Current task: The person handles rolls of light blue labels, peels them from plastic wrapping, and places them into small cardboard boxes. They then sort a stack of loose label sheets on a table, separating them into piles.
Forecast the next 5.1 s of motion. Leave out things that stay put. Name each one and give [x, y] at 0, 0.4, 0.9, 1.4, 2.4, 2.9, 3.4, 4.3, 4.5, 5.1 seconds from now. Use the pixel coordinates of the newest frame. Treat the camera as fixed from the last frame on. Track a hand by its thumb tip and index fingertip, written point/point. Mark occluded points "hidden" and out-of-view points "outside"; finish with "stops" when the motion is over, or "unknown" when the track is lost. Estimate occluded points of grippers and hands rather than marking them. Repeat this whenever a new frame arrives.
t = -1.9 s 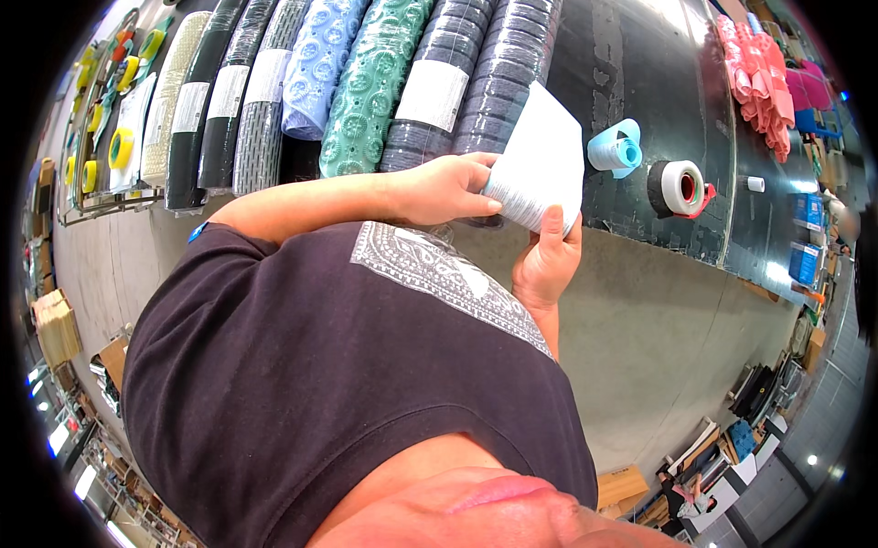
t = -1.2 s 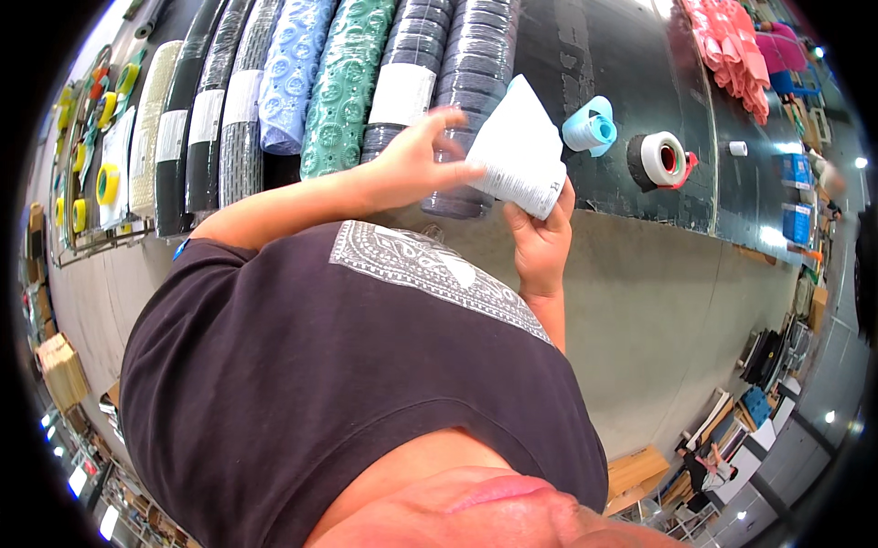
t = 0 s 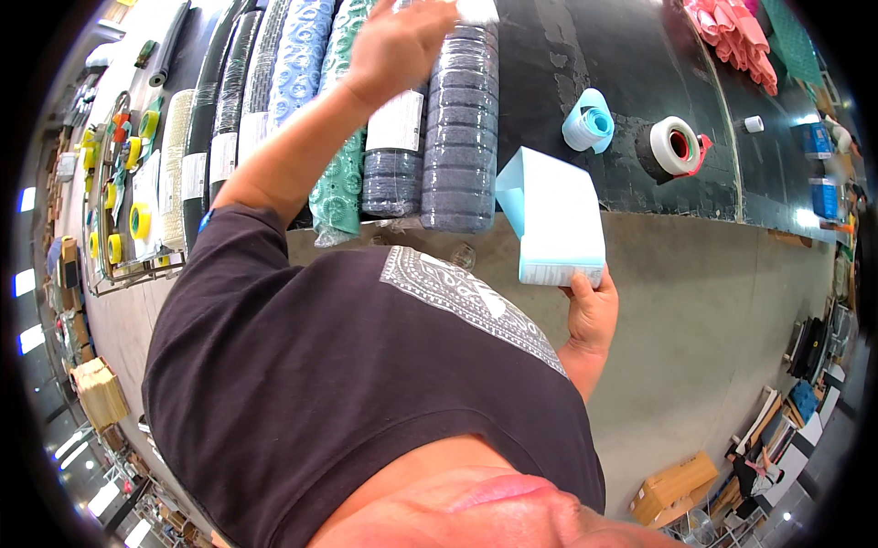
thick roll of white labels on blue backing: [562, 249] [563, 241] [552, 234] [555, 242] [590, 264] [728, 226] [716, 180] stops
white printed label: [473, 11] [473, 101] [479, 94] [461, 104] stops
light blue backing paper strip: [513, 192] [539, 180] [529, 187] [523, 209] [541, 252] [505, 215] [488, 230] [622, 238] hidden hidden
left hand: [445, 30]/[458, 12] [459, 125]/[470, 117] [502, 131]/[503, 114] [553, 165]/[580, 97] [608, 218]/[592, 216] [506, 169]/[498, 178] [461, 163]/[463, 172] [590, 247]/[583, 238] [558, 164]/[546, 160] [555, 178]/[548, 161]
right hand: [571, 273]/[577, 252] [578, 259]/[582, 235] [568, 251]/[572, 224] [581, 227]/[570, 214] [603, 267]/[609, 258] [741, 219]/[749, 225] [723, 164]/[746, 179] [623, 239]/[617, 239] [674, 172]/[672, 171] [620, 155]/[624, 134]

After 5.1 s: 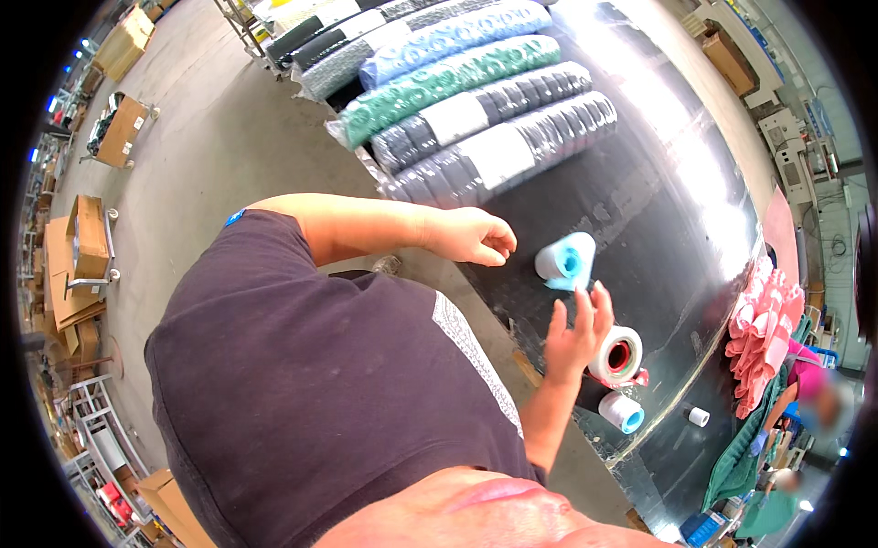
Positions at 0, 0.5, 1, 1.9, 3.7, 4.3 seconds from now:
thin roll of white labels on blue backing: [564, 260] [571, 261] [578, 255] [498, 204] [509, 208] [514, 215]
left hand: [498, 260]/[508, 249] [414, 76]/[410, 44] [405, 99]/[410, 68] [457, 188]/[460, 180] [460, 187]/[466, 178] [463, 193]/[471, 181]
right hand: [562, 305]/[581, 291] [567, 276]/[590, 274] [587, 264]/[597, 264] [480, 234]/[508, 217] [478, 231]/[501, 217] [480, 238]/[502, 224]

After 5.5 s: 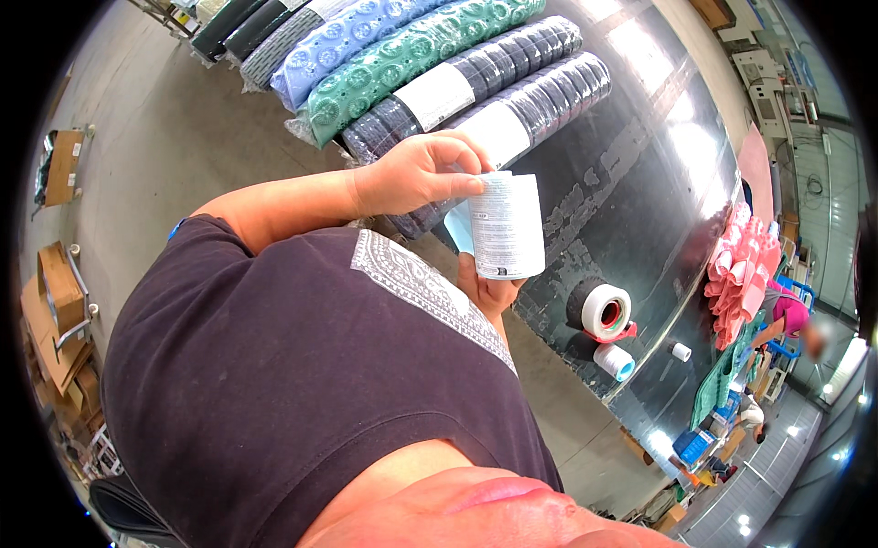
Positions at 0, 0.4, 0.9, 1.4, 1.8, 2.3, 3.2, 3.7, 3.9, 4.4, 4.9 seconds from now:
thin roll of white labels on blue backing: [505, 226] [506, 226] [513, 216] [495, 181] [474, 180] [436, 126] [398, 9] [401, 13] [401, 13] [378, 15] [304, 17]
light blue backing paper strip: [458, 226] [459, 225] [463, 224] [462, 215] [436, 216] [400, 162] hidden hidden hidden hidden [267, 39]
long black rolled mat in plastic wrap: outside outside outside outside outside outside outside [303, 3] [306, 4] [304, 8] outside
left hand: [475, 189]/[474, 189] [476, 187]/[474, 188] [474, 187]/[471, 185] [451, 172]/[451, 168] [427, 196]/[426, 176] [301, 98]/[295, 67] [223, 66]/[213, 54] [224, 70]/[211, 55] [223, 66]/[212, 55] [211, 69]/[207, 55] [294, 1]/outside
right hand: [461, 252]/[478, 235] [462, 249]/[479, 232] [477, 246]/[491, 230] [487, 227]/[499, 198] [512, 213]/[505, 188] [468, 142]/[465, 119] [408, 1]/outside [408, 4]/[422, 3] [409, 4]/[422, 3] outside [314, 7]/[332, 9]

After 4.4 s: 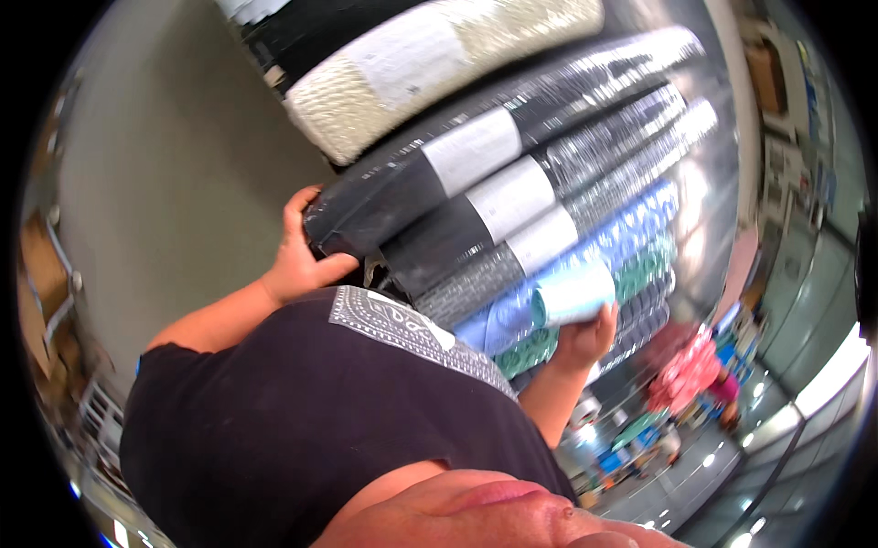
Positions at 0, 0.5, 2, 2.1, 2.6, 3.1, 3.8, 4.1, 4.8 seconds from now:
thin roll of white labels on blue backing: [573, 295] [549, 379] [469, 369] [469, 370] [495, 375] [526, 365] [507, 354] [508, 355] [548, 366]
light blue backing paper strip: hidden [501, 365] [428, 367] [425, 369] [461, 355] [464, 338] [421, 235] [422, 238] [469, 267]
left hand: [346, 255]/[311, 188] [552, 368]/[571, 343] [486, 355]/[479, 348] [487, 356]/[478, 350] [505, 342]/[495, 334] [504, 317]/[506, 299] [478, 295]/[484, 279] [483, 301]/[487, 282] [500, 274]/[506, 259]
right hand: [602, 310]/[599, 278] [559, 369]/[567, 369] [476, 365]/[485, 364] [478, 367]/[487, 367] [509, 378]/[516, 375] [558, 373]/[550, 362] [539, 353]/[527, 336] [539, 351]/[526, 335] [568, 398]/[562, 381]

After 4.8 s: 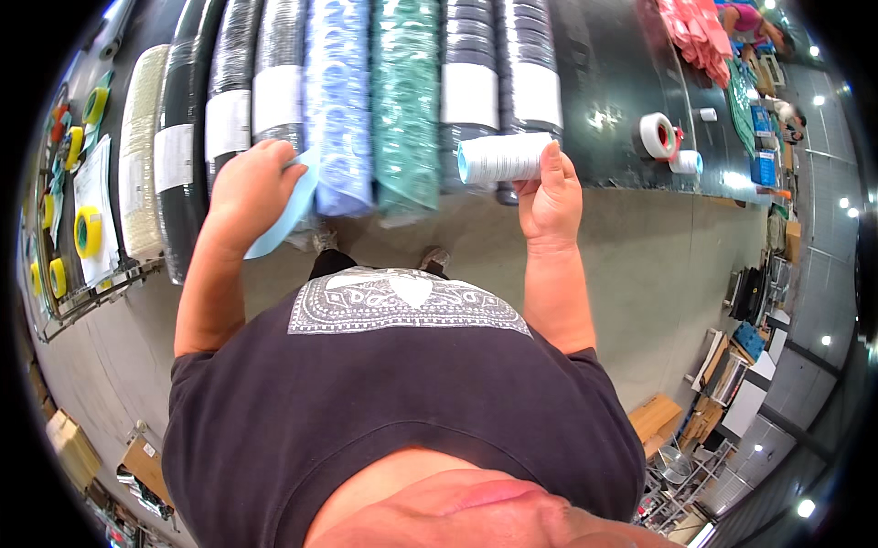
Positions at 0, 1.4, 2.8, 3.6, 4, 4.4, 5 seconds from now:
thick roll of white labels on blue backing: [686, 162] [686, 162] [750, 163] [792, 218] [795, 209] [797, 205] [800, 201]
thin roll of white labels on blue backing: [505, 158] [646, 212] [736, 250] [764, 257] [778, 223] [782, 212] [781, 194]
left hand: [311, 180]/[303, 169] [499, 205]/[491, 202] [710, 120]/[706, 114] [775, 189]/[770, 187] [775, 186]/[772, 186] [777, 194]/[776, 193] [781, 186]/[778, 186]
right hand: [571, 152]/[545, 149] [658, 227]/[657, 224] [737, 261]/[734, 258] [765, 265]/[763, 262] [780, 228]/[777, 228] [786, 210]/[781, 209] [781, 200]/[780, 195]

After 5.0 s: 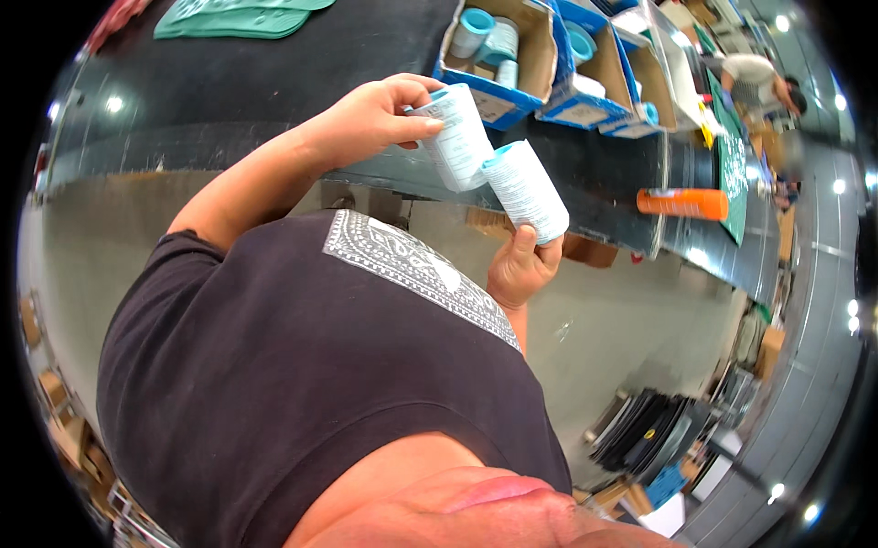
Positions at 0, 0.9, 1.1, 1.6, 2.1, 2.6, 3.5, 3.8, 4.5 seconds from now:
thick roll of white labels on blue backing: [454, 137] [390, 64] [381, 44] [422, 31] [450, 60] [439, 62] [440, 65] [451, 54] hidden
thin roll of white labels on blue backing: [525, 192] [525, 56] [497, 81] [494, 86] stops
left hand: [436, 122]/[426, 126] [369, 41]/[374, 42] [360, 21]/[365, 28] [378, 17]/[403, 28] [416, 52]/[455, 79] [410, 59]/[442, 74] [412, 51]/[438, 66] [394, 31]/[423, 55] [372, 73]/[371, 66]
right hand: [527, 229]/[537, 207] [525, 73]/[542, 76] [494, 78]/[513, 86] [455, 41]/[469, 23] [472, 29]/[471, 18] [442, 25]/[457, 18] [452, 34]/[467, 29] [492, 42]/[498, 24] [634, 1]/outside

